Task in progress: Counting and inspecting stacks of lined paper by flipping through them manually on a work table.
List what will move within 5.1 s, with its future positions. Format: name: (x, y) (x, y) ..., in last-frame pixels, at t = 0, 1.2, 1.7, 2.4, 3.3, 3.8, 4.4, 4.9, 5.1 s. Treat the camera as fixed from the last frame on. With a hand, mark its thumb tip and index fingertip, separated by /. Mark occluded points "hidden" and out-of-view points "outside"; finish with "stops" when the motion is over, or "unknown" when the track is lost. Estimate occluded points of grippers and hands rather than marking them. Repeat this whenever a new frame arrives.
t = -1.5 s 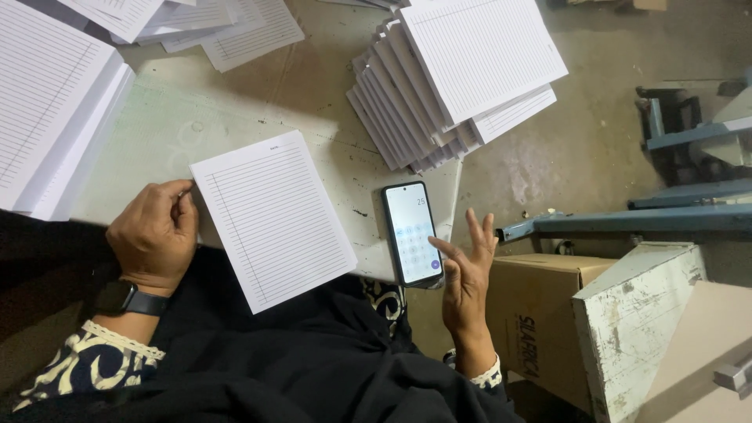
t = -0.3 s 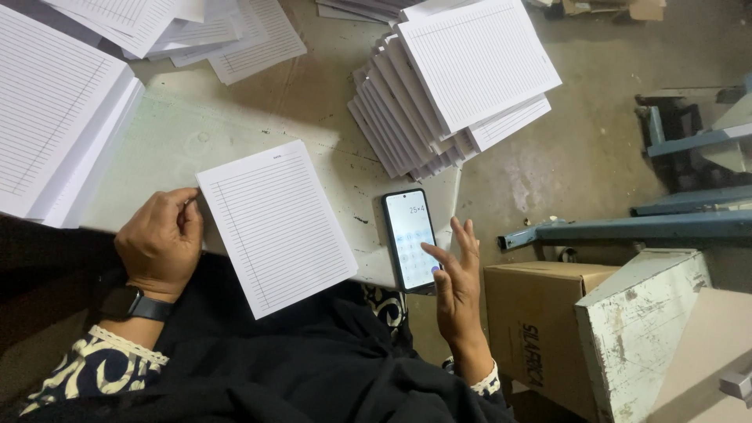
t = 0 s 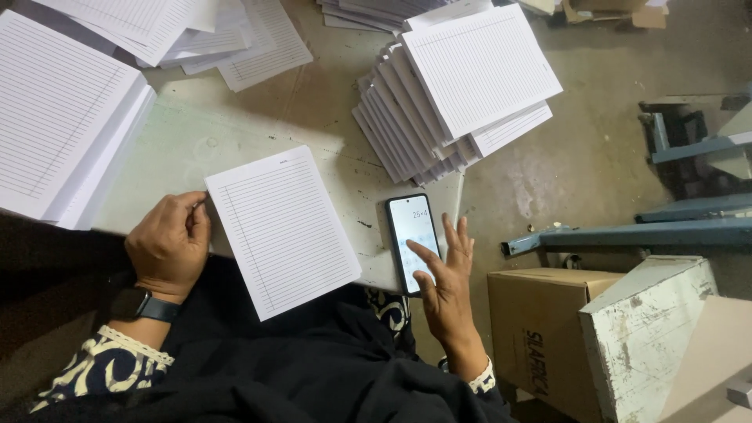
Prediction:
stack of lined paper: (283, 231) (283, 231) (284, 240) (285, 238) (281, 241) (279, 242) (272, 242) (266, 243) (266, 244)
left hand: (194, 202)/(202, 197) (248, 284)/(220, 241) (286, 331)/(244, 272) (298, 224)/(292, 230) (284, 215)/(275, 207) (284, 212)/(279, 212) (307, 238)/(277, 209) (304, 245)/(272, 211) (304, 245)/(272, 213)
right hand: (417, 272)/(404, 244) (347, 295)/(353, 238) (349, 285)/(350, 252) (346, 277)/(363, 280) (326, 292)/(350, 296) (345, 283)/(359, 291) (339, 292)/(352, 299) stops

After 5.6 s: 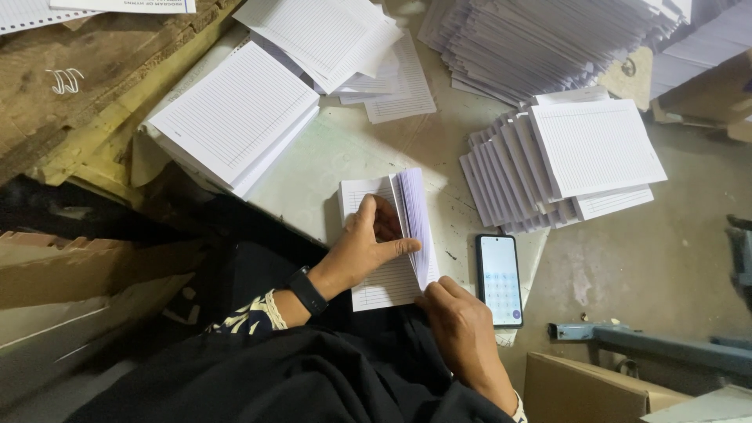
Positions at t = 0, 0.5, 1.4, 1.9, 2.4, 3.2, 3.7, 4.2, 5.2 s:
left hand: (418, 246)/(391, 219) (416, 244)/(388, 220) (429, 244)/(399, 234) stops

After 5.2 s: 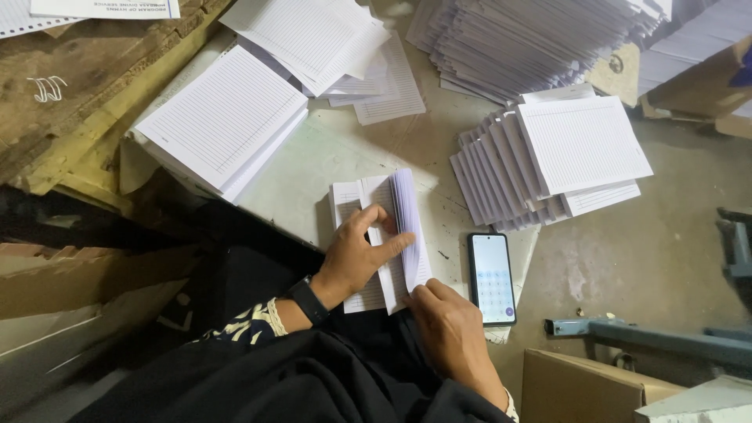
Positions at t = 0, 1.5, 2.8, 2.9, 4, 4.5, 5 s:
left hand: (411, 238)/(389, 233) (408, 237)/(383, 235) (412, 241)/(387, 228) (412, 241)/(387, 228) (408, 237)/(386, 229) (383, 232)/(379, 185) (414, 243)/(390, 227)

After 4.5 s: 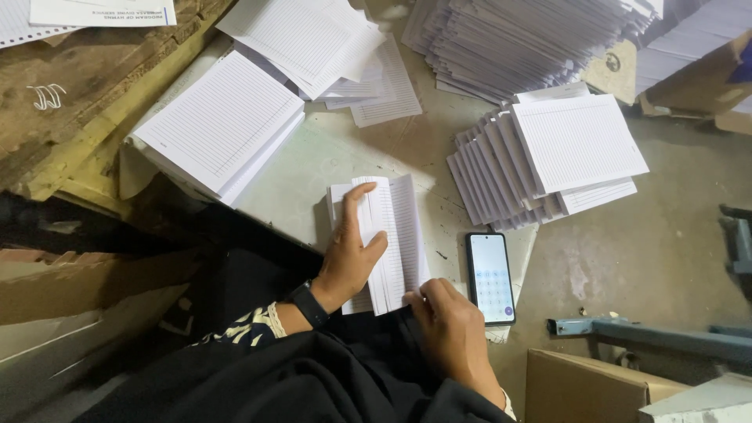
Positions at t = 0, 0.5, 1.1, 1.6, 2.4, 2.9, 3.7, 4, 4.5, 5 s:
left hand: (380, 233)/(374, 186) (410, 244)/(387, 228) (405, 239)/(385, 228) (382, 234)/(370, 184) (407, 237)/(384, 229) (381, 228)/(366, 194) (404, 235)/(382, 218) (391, 228)/(376, 224) (402, 233)/(386, 222) (404, 237)/(381, 223)
right hand: (412, 296)/(432, 311) (405, 299)/(421, 313) (406, 298)/(422, 314) (415, 295)/(430, 311) (404, 300)/(419, 314) (410, 296)/(431, 303) (405, 301)/(414, 311) stops

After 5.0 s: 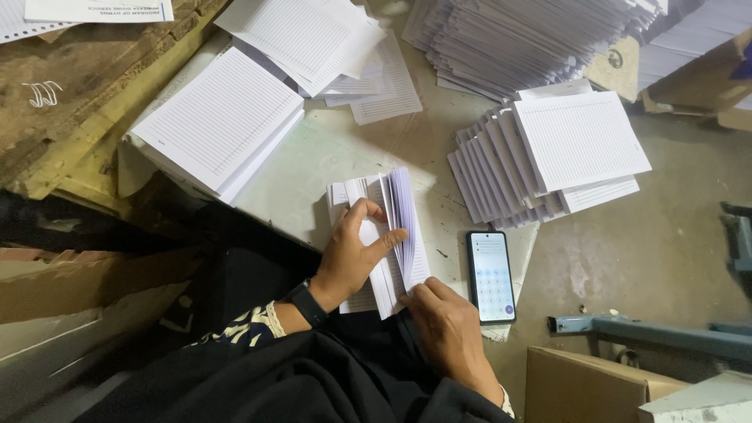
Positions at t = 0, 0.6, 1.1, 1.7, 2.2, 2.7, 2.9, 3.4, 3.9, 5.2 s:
left hand: (405, 235)/(382, 221) (381, 232)/(370, 212) (407, 236)/(385, 225) (402, 231)/(382, 224) (378, 231)/(372, 189) (406, 235)/(384, 222) (404, 234)/(382, 222) (390, 226)/(376, 227) (376, 227)/(388, 216) (373, 229)/(359, 203)
right hand: (405, 298)/(419, 310) (412, 293)/(434, 302) (405, 299)/(420, 311) (407, 298)/(420, 311) (413, 294)/(425, 304) (409, 303)/(407, 308) (407, 301)/(408, 307) (406, 300)/(417, 310) (404, 298)/(414, 308) (413, 294)/(428, 306)

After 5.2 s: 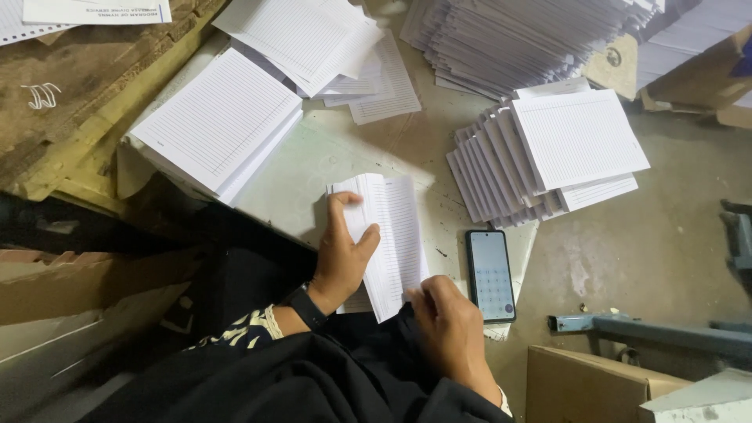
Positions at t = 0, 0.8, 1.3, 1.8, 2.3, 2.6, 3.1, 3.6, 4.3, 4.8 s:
left hand: (372, 228)/(358, 203) (401, 234)/(380, 225) (386, 227)/(378, 226) (375, 227)/(383, 201) (399, 230)/(378, 218) (396, 228)/(375, 217) (372, 225)/(362, 192) (401, 233)/(377, 225) (391, 226)/(375, 223) (379, 224)/(370, 227)
right hand: (413, 293)/(427, 305) (408, 299)/(408, 307) (408, 298)/(412, 311) (405, 295)/(413, 307) (407, 300)/(406, 307) (407, 298)/(408, 306) (412, 293)/(428, 299) (412, 301)/(402, 306) (409, 298)/(406, 308) (409, 296)/(420, 304)

